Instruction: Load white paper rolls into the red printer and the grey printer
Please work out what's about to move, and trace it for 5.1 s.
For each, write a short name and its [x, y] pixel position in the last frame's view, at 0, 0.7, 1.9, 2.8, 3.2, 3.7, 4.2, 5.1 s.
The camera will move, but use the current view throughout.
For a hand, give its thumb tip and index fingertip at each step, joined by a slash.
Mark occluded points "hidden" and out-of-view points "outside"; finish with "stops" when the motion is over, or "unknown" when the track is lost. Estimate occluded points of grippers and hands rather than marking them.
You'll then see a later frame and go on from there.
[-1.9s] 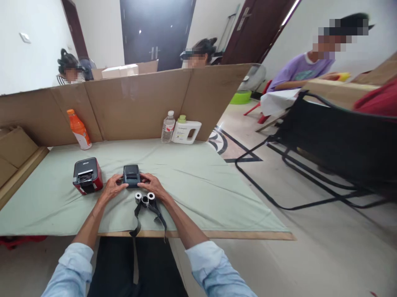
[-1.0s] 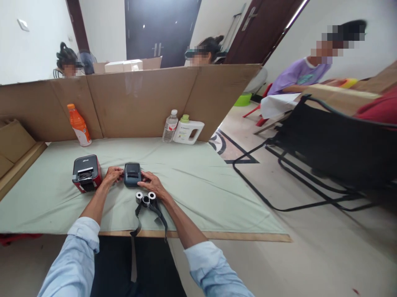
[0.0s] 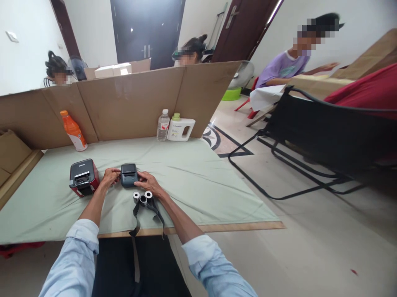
grey printer: [128, 175] [131, 173] [132, 173] [139, 171] stops
small white paper roll: hidden hidden [125, 170] [134, 169] [139, 171] [157, 181] [158, 196] [159, 196]
left hand: [121, 174]/[121, 172] [123, 159]/[123, 162] [125, 169]/[126, 170] [139, 175]/[136, 169] [140, 177]/[141, 169] [152, 182]/[165, 181] [148, 190]/[158, 188] [145, 199]/[150, 195]
right hand: [134, 183]/[134, 172] [134, 183]/[134, 170] [135, 180]/[135, 172] [139, 163]/[141, 166] [149, 166]/[151, 168] [172, 188]/[171, 191] [164, 210]/[159, 211] [162, 213]/[158, 211]

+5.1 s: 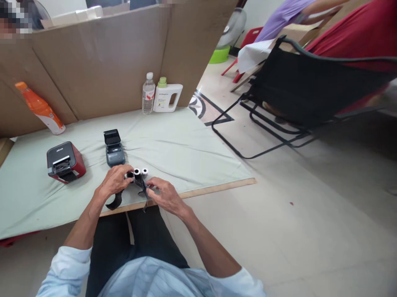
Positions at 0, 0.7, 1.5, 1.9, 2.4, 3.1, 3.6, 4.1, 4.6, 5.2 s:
grey printer: [115, 153] [115, 153] [115, 153] [115, 153] [112, 154] [113, 154] [113, 154] [112, 155] [113, 155] [134, 144]
thin paper roll with dark print: [130, 176] [120, 168] [112, 148] [113, 149] [113, 149] [112, 149] hidden hidden hidden hidden
left hand: [131, 179]/[136, 174] [114, 169]/[120, 163] [106, 151]/[111, 145] [107, 152]/[111, 146] [111, 149]/[113, 148] [105, 144]/[104, 132] [104, 159]/[112, 149] [109, 170]/[110, 151] [111, 168]/[111, 150] [130, 157]/[132, 138]
right hand: [149, 189]/[145, 187] [124, 179]/[123, 168] [116, 159]/[114, 156] [116, 157]/[115, 155] [114, 158]/[114, 156] [119, 164]/[113, 160] [119, 165]/[115, 162] [119, 165]/[115, 161] [122, 159]/[120, 148] [138, 148]/[139, 140]

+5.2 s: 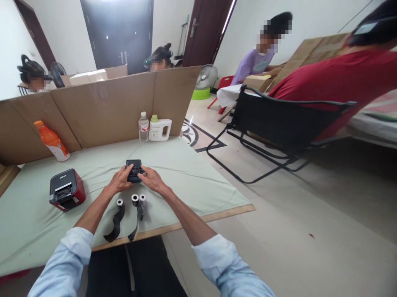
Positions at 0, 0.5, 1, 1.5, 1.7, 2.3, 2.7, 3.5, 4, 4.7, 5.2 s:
grey printer: [134, 171] [146, 175] stops
red printer with black lid: [67, 190] [67, 190] [67, 190] [96, 181] [111, 180] [112, 180] [111, 181] [111, 179] stops
thick white paper roll: hidden hidden hidden hidden hidden hidden hidden hidden [110, 176] [115, 174] [156, 192]
left hand: [131, 184]/[132, 165] [146, 188]/[146, 168] [56, 191]/[48, 190] [95, 187]/[90, 179] [111, 185]/[107, 177] [103, 194]/[104, 185] [103, 192]/[103, 185] [104, 190]/[105, 179] [108, 186]/[112, 182] [114, 170]/[118, 170] [152, 189]/[156, 193]
right hand: [138, 175]/[139, 167] [151, 176]/[151, 170] [87, 194]/[91, 182] [101, 189]/[98, 181] [117, 185]/[113, 178] [121, 190]/[117, 179] [120, 190]/[116, 180] [120, 190]/[117, 178] [119, 192]/[113, 178] [127, 169]/[124, 173] [171, 208]/[172, 208]

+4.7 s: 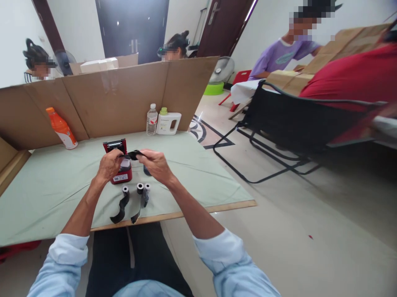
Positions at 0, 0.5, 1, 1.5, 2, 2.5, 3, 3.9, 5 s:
small white paper roll: [148, 189] [149, 187] [149, 185] [142, 187] [133, 187] stops
white paper roll with black tail: [125, 191] hidden hidden hidden [118, 191] [116, 194] [112, 187] [112, 173] [118, 163]
thick white paper roll: [123, 161] [161, 180] [157, 183] [147, 186] [141, 188] [141, 188] hidden hidden [140, 188]
left hand: [122, 158]/[126, 158] [157, 177]/[161, 182] [151, 191]/[157, 179] [139, 189]/[146, 185] [124, 184]/[130, 180] [112, 198]/[119, 191] [108, 191]/[109, 183] [115, 175]/[116, 167] [112, 161]/[118, 159]
right hand: [136, 156]/[133, 160] [176, 195]/[176, 195] [159, 192]/[160, 180] [148, 189]/[146, 184] [140, 192]/[141, 187] [143, 193]/[144, 183] [121, 189]/[120, 177] [111, 173]/[107, 170] [122, 170]/[117, 168]

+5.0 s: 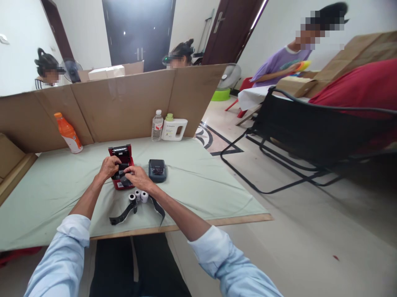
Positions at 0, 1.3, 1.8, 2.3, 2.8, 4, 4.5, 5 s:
red printer with black lid: [122, 171] [123, 172] [123, 171] [124, 170] [124, 171] [79, 180] [80, 177] [80, 180]
left hand: [116, 166]/[123, 164] [113, 171]/[117, 159] [117, 184]/[119, 170] [117, 182]/[120, 171] [117, 182]/[119, 171] [78, 192]/[68, 175] [88, 188]/[86, 175] [136, 188]/[140, 179]
right hand: [126, 176]/[122, 174] [128, 184]/[125, 178] [130, 184]/[126, 178] [143, 167]/[136, 165] [143, 167]/[137, 165] [87, 182]/[90, 185] [150, 164]/[147, 159] [163, 172]/[164, 168]

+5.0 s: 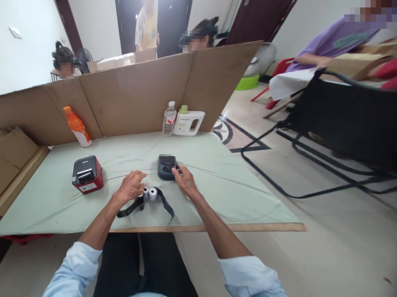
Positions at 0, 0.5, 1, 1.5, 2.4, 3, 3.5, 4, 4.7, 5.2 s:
grey printer: [167, 167] [166, 164] [134, 167] [135, 168] [134, 168] [135, 167] [135, 167] [136, 166] [135, 168] [134, 169]
left hand: [143, 183]/[147, 175] [156, 173]/[163, 167] [127, 176]/[132, 167] [130, 174]/[128, 164] [128, 167]/[126, 168] [129, 166]/[126, 167] [127, 167]/[126, 166] [127, 166]/[126, 165] stops
right hand: [173, 168]/[174, 164] [170, 165]/[168, 163] [142, 168]/[138, 166] [140, 174]/[138, 164] [138, 179]/[139, 164] stops

